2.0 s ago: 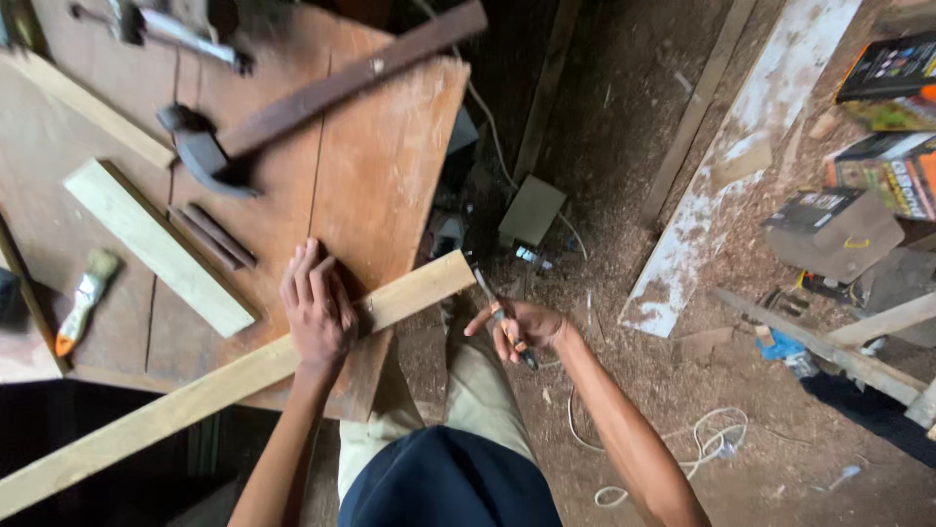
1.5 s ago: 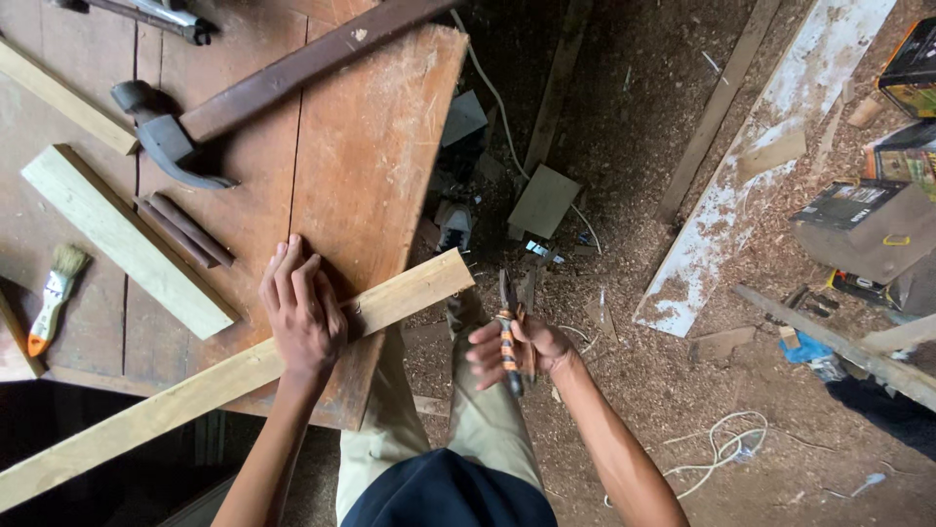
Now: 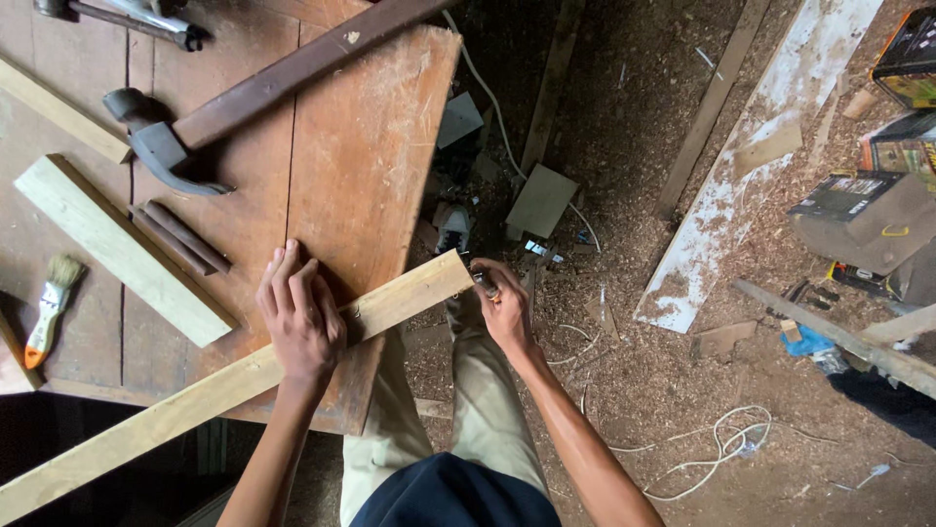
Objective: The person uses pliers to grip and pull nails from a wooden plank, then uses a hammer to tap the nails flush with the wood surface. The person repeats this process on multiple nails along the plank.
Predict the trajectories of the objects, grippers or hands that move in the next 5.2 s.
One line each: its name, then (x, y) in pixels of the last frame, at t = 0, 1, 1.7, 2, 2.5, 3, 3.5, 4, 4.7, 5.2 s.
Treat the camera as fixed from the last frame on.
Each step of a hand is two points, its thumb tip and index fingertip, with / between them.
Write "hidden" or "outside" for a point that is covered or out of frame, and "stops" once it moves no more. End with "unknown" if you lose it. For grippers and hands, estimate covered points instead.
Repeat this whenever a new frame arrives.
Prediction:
pliers with orange and black handles: (486, 284) (473, 270) (483, 289) (483, 293) (487, 306) (490, 311) (491, 304) (496, 300) (517, 303) (541, 302)
long wooden plank: (241, 381) (259, 368) (256, 367) (253, 367) (255, 361) (261, 353) (253, 364) (237, 374) (257, 361) (242, 378)
right hand: (475, 278)/(476, 264) (457, 261)/(459, 263) (457, 298)/(458, 305) (458, 315)/(469, 326) (467, 333)/(484, 338) (472, 337)/(495, 336) (475, 312)/(486, 326) (486, 325)/(482, 317) (497, 325)/(516, 326) (538, 299)/(522, 301)

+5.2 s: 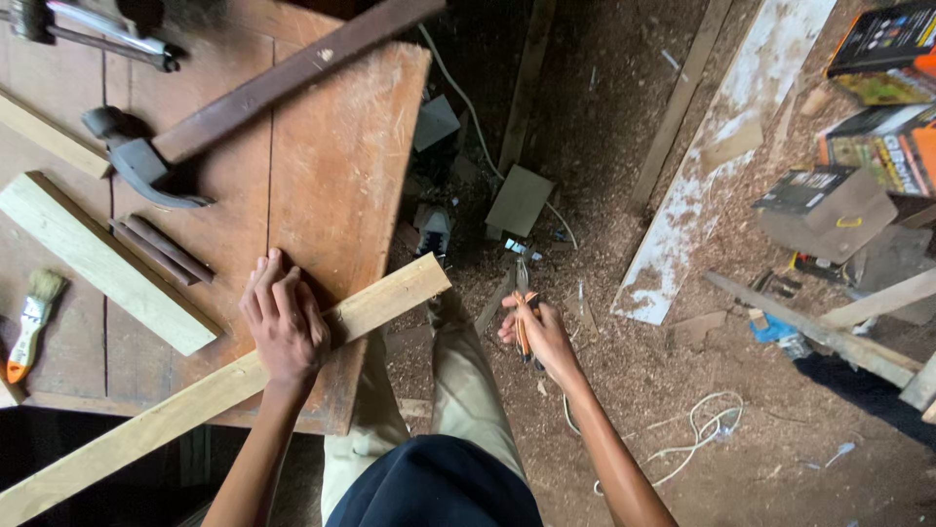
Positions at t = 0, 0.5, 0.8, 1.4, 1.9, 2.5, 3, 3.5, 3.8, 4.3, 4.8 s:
pliers with orange and black handles: (524, 305) (523, 299) (491, 303) (474, 301) (474, 302) (485, 298) (478, 319) (474, 313) (488, 323) stops
long wooden plank: (224, 389) (210, 396) (206, 395) (199, 401) (199, 400) (197, 398) (215, 388) (234, 367) (233, 373) (218, 385) (207, 392)
right hand: (520, 302)/(505, 304) (525, 310)/(514, 284) (494, 328)/(482, 300) (474, 317)/(467, 289) (467, 313)/(473, 316) (470, 326)/(484, 320) (480, 334)/(475, 320) (489, 328)/(497, 337) (480, 338)/(499, 332) (460, 339)/(485, 336) (468, 334)/(496, 333)

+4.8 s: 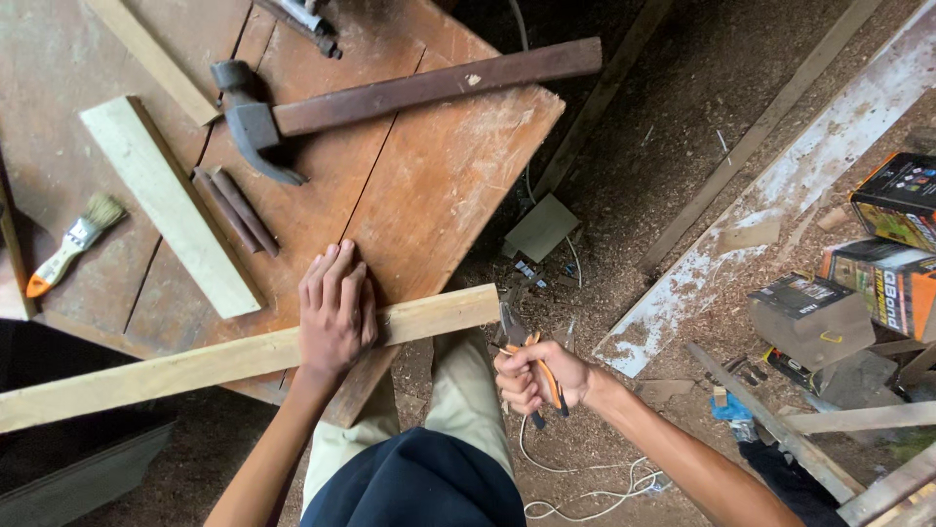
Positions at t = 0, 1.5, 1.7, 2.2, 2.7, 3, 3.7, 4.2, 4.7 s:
pliers with orange and black handles: (526, 354) (483, 324) (481, 312) (486, 331) (548, 338) (524, 327) (476, 300) (479, 303) (483, 303)
long wooden plank: (249, 357) (172, 381) (165, 377) (162, 376) (199, 363) (206, 362) (254, 368) (245, 372) (235, 371)
left hand: (367, 280)/(362, 258) (367, 276)/(357, 252) (367, 280)/(356, 253) (364, 273)/(354, 247) (359, 273)/(353, 251) (356, 270)/(352, 250) (348, 281)/(347, 259) (350, 278)/(350, 257) (356, 285)/(351, 257)
right hand: (507, 361)/(531, 365) (475, 324)/(474, 336) (474, 318)/(475, 331) (471, 329)/(483, 352) (542, 325)/(527, 330) (512, 319)/(506, 330) (483, 318)/(493, 290) (486, 318)/(494, 302) (487, 312)/(492, 309)

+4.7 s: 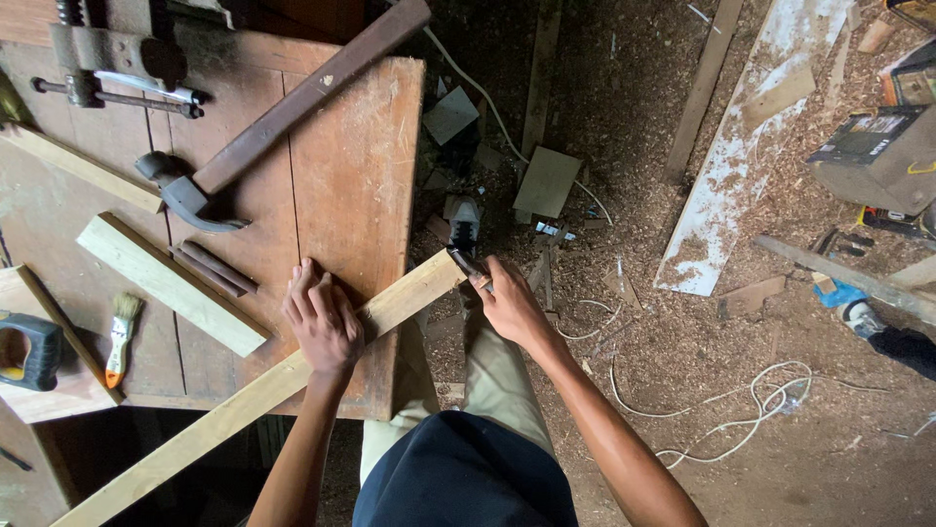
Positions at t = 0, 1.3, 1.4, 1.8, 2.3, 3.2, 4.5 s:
right hand: (477, 279)/(485, 274) (474, 282)/(476, 288) (476, 285)/(488, 296) (482, 305)/(505, 309) (475, 297)/(491, 307) stops

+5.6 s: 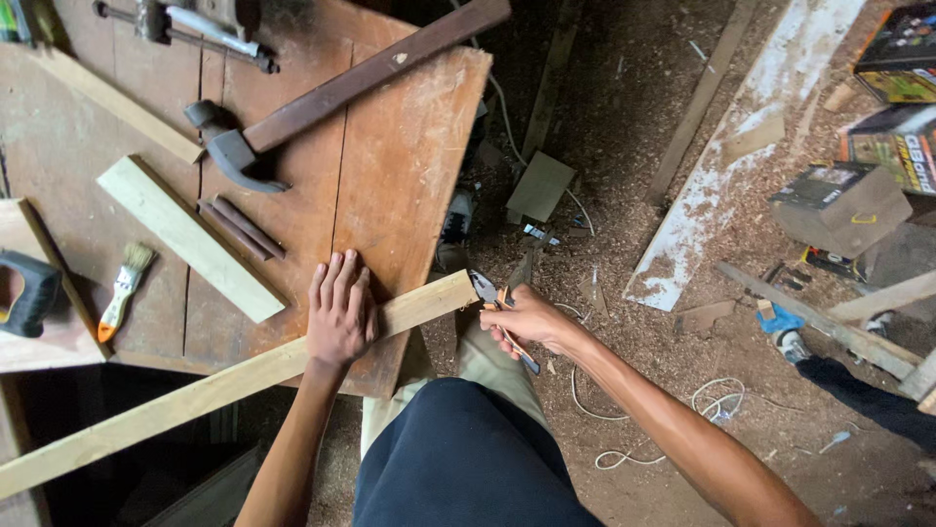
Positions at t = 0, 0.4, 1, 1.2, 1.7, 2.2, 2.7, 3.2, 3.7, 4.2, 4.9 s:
pliers with orange and black handles: (500, 307) (498, 311) (500, 310) (481, 282) (476, 283) (478, 284) (486, 291) (497, 300) (494, 302) (496, 314) (523, 313)
long wooden plank: (241, 381) (250, 386) (248, 392) (243, 398) (243, 402) (251, 397) (247, 403) (245, 393) (237, 392) (228, 382) (230, 385)
right hand: (485, 321)/(493, 329) (482, 329)/(493, 331) (499, 320)/(503, 321) (493, 307)/(495, 305) (494, 301)/(488, 269) (480, 296)/(486, 278) (470, 303)/(487, 318) (476, 304)/(501, 312) (474, 305)/(502, 310) (475, 317)/(502, 329) (509, 298)/(515, 318)

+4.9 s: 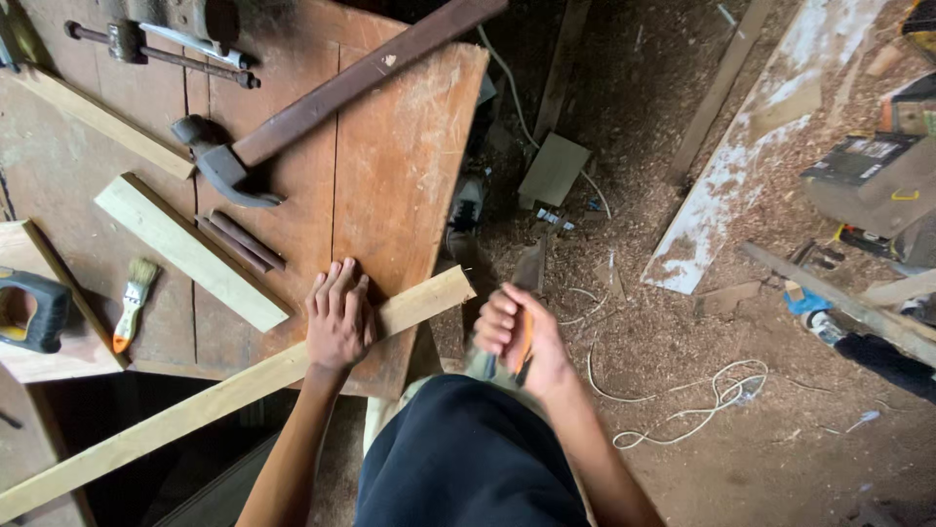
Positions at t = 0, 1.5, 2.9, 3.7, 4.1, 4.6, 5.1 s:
pliers with orange and black handles: (521, 310) (479, 287) (502, 301) (505, 321) (420, 355) (550, 288) (543, 274)
long wooden plank: (237, 391) (241, 400) (248, 392) (252, 380) (261, 383) (261, 383) (271, 392)
left hand: (370, 310)/(363, 279) (370, 304)/(362, 273) (372, 305)/(364, 274) (372, 306)/(365, 278) (371, 292)/(361, 273) stops
right hand: (507, 296)/(514, 316) (473, 299)/(484, 310) (473, 290)/(502, 311) (486, 308)/(511, 331) (447, 341)/(457, 366) (548, 283)/(534, 294) (527, 263)/(521, 280)

